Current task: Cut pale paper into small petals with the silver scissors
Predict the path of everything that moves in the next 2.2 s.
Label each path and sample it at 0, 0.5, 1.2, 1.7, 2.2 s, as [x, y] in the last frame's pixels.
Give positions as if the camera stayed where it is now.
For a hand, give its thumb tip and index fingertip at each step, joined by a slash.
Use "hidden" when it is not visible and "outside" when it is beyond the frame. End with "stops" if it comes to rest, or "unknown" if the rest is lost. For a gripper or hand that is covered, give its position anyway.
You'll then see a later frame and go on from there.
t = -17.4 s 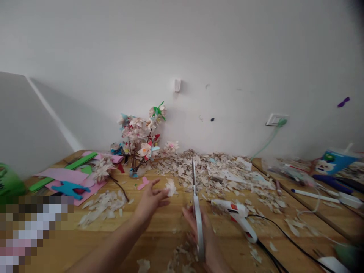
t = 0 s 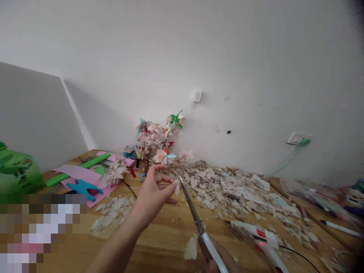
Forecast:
silver scissors: hidden [209, 223] [199, 229] [193, 234] [191, 237]
small pale paper petal: [177, 187] [179, 191] [168, 208] [164, 218] [167, 221]
left hand: [181, 180]/[167, 168] [183, 189]/[170, 174] [170, 205]/[162, 189] [167, 218]/[161, 192] [169, 219]/[162, 193]

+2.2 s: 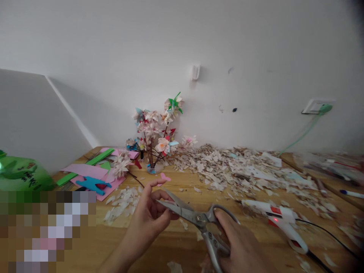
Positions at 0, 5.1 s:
silver scissors: [201, 220] [241, 198]
left hand: [175, 207]/[166, 182] [201, 188]/[206, 178]
right hand: [218, 249]/[211, 227] [231, 210]/[235, 202]

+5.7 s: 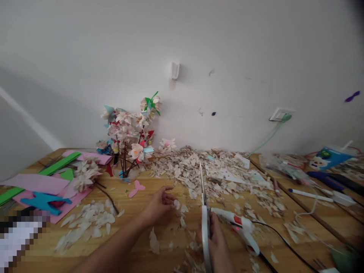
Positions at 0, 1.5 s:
silver scissors: [205, 211] [197, 221]
pale paper scrap: [177, 204] [183, 230]
left hand: [175, 209]/[174, 190] [182, 241]/[172, 214]
right hand: [197, 223]/[203, 212] [182, 235]/[190, 226]

